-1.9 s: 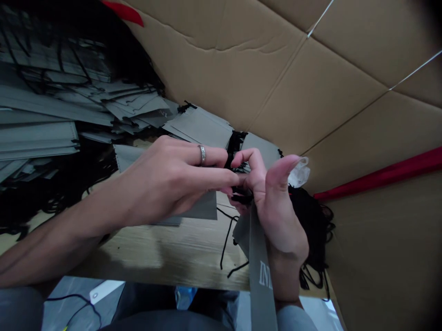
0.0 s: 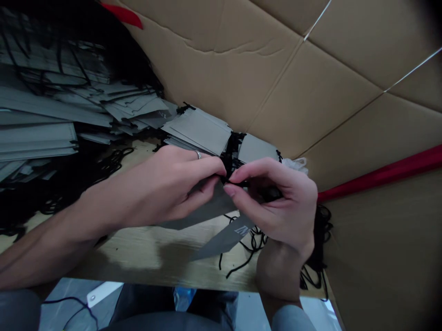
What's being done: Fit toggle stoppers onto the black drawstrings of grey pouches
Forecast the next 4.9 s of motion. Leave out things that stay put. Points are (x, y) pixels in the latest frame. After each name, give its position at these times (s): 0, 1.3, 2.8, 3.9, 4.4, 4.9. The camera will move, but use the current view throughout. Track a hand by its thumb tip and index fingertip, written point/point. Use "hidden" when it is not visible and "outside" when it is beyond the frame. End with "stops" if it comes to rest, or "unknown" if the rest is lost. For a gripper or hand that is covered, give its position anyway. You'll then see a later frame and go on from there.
grey drawstring pouch: (190, 213) (173, 239) (190, 225) (191, 223) (191, 222) (177, 214)
grey INTEX pouch: (227, 239) (241, 263) (257, 270) (251, 269) (252, 270) (225, 229)
left hand: (214, 179)/(219, 185) (207, 186)/(207, 210) (232, 184)/(237, 185) (230, 183)/(240, 186) (229, 184)/(236, 187) (223, 167)/(221, 171)
right hand: (227, 187)/(233, 187) (230, 212)/(232, 189) (280, 146)/(233, 162) (281, 139)/(231, 162) (285, 141)/(232, 163) (221, 179)/(226, 171)

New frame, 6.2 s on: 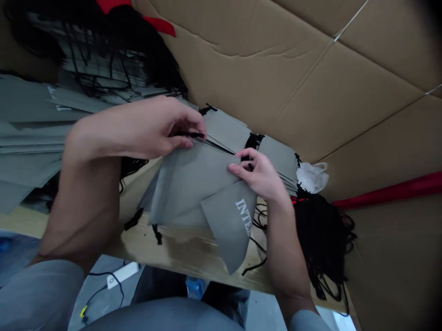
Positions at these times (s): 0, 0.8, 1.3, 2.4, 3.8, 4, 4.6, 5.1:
grey drawstring pouch: (193, 179) (170, 188) (194, 213) stops
grey INTEX pouch: (231, 221) (206, 232) (262, 201) (289, 237) (254, 222) (258, 225) (264, 232) (258, 222)
grey drawstring pouch: (278, 156) (278, 156) (277, 153) (261, 198) (252, 196) (255, 199) (282, 194) (277, 188)
left hand: (197, 142)/(203, 141) (183, 159)/(183, 152) unknown
right hand: (225, 165)/(233, 159) (196, 180)/(202, 172) (263, 164)/(266, 154) (307, 169)/(310, 161) (273, 173)/(270, 168) (277, 175)/(275, 171) (273, 183)/(271, 183) (269, 179)/(265, 181)

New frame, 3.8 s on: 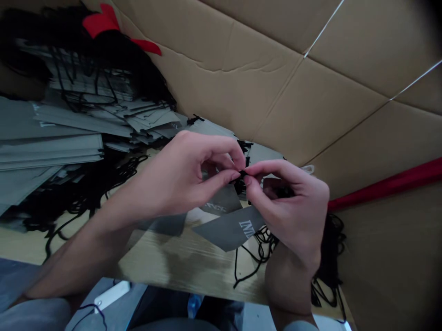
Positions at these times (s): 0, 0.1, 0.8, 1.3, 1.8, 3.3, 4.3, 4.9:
grey INTEX pouch: (231, 230) (235, 233) (238, 239) (233, 229) (239, 236) (229, 255) (227, 261) (226, 264)
grey drawstring pouch: (215, 204) (219, 207) (241, 201) (238, 196) (237, 198) (218, 216) (217, 211) (219, 208)
left hand: (242, 174)/(244, 177) (244, 178)/(248, 184) (233, 193)/(238, 197) (225, 191)/(237, 194) (228, 193)/(231, 194) (220, 197)/(220, 196) (219, 211)/(223, 215) (219, 215)/(219, 216)
right hand: (249, 180)/(245, 175) (252, 182)/(249, 178) (248, 190)/(244, 190) (245, 186)/(239, 189) (246, 190)/(239, 193) (222, 197)/(222, 194) (226, 212)/(223, 209) (222, 216)/(221, 212)

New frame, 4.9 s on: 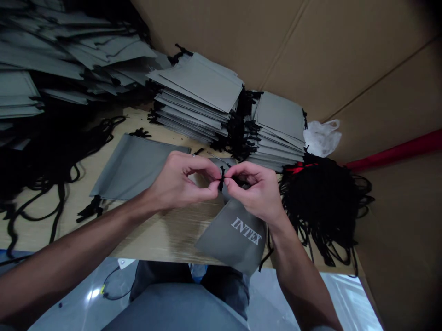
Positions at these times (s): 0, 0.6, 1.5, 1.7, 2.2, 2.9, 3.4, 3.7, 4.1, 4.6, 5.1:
grey INTEX pouch: (233, 237) (231, 236) (229, 238) (227, 238) (227, 235) (233, 240) (244, 251) (237, 243) stops
grey drawstring pouch: (221, 170) (218, 179) (222, 178) (222, 177) (222, 175) (225, 185) (222, 164) (224, 165) (213, 156) (219, 162) (219, 161)
left hand: (221, 181)/(221, 183) (219, 176)/(224, 179) (220, 181)/(222, 181) (222, 178)/(224, 177) (223, 179)/(224, 175) (228, 177)/(229, 174) (226, 176)/(226, 178) (228, 176)/(233, 178) (230, 177)/(237, 180) (228, 179)/(224, 186) (230, 184)/(228, 185)
right hand: (225, 182)/(224, 178) (228, 177)/(225, 174) (227, 179)/(226, 176) (230, 176)/(229, 173) (230, 176)/(228, 174) (229, 173)/(232, 168) (225, 183)/(229, 167) (230, 185)/(231, 179) (238, 183)/(237, 176) (226, 184)/(232, 180) (224, 189)/(227, 176)

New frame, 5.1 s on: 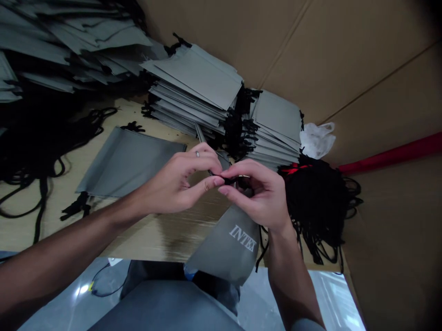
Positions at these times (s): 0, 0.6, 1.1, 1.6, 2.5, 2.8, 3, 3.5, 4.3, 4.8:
grey INTEX pouch: (228, 246) (226, 245) (235, 252) (230, 242) (227, 245) (222, 251) (217, 240) (238, 230) (250, 235) (249, 237)
grey drawstring pouch: (215, 160) (217, 165) (218, 167) (219, 168) (219, 165) (219, 168) (218, 165) (221, 176) (223, 173) (224, 173)
left hand: (226, 184)/(223, 185) (227, 179)/(219, 185) (225, 183)/(227, 180) (227, 180)/(221, 187) (228, 185)/(216, 192) (227, 178)/(219, 186) (226, 177)/(225, 179) (227, 177)/(225, 168) (228, 190)/(233, 186) (227, 192)/(232, 190)
right hand: (219, 189)/(223, 176) (227, 188)/(228, 174) (226, 183)/(232, 180) (227, 181)/(233, 180) (217, 188)/(225, 183) (233, 185)/(231, 169) (235, 179)/(234, 172) (237, 178)/(250, 170) (236, 193)/(256, 183) (234, 195)/(255, 185)

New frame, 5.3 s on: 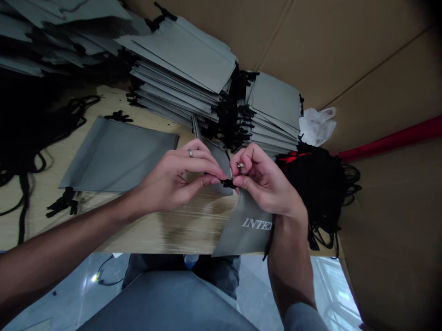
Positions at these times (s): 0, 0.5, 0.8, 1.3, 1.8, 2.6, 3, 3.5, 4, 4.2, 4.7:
grey INTEX pouch: (245, 228) (242, 229) (242, 231) (239, 230) (244, 222) (241, 231) (239, 232) (242, 227) (236, 227) (235, 236) (232, 227)
grey drawstring pouch: (217, 164) (213, 153) (213, 152) (217, 165) (219, 164) (216, 163) (214, 171) stops
left hand: (221, 183)/(227, 182) (220, 177)/(218, 172) (218, 178)/(218, 182) (219, 180)/(214, 186) (219, 178)/(219, 184) (217, 179)/(205, 192) (214, 178)/(204, 192) (214, 173)/(211, 185) (213, 173)/(204, 186) (213, 167)/(208, 182) (213, 168)/(212, 179)
right hand: (227, 182)/(249, 174) (217, 184)/(219, 172) (218, 181)/(220, 175) (217, 178)/(221, 171) (233, 171)/(228, 160) (216, 187)/(219, 178) (216, 181)/(223, 174) (222, 175)/(223, 171) (225, 167)/(231, 170) (231, 173)/(226, 164) (232, 177)/(237, 166)

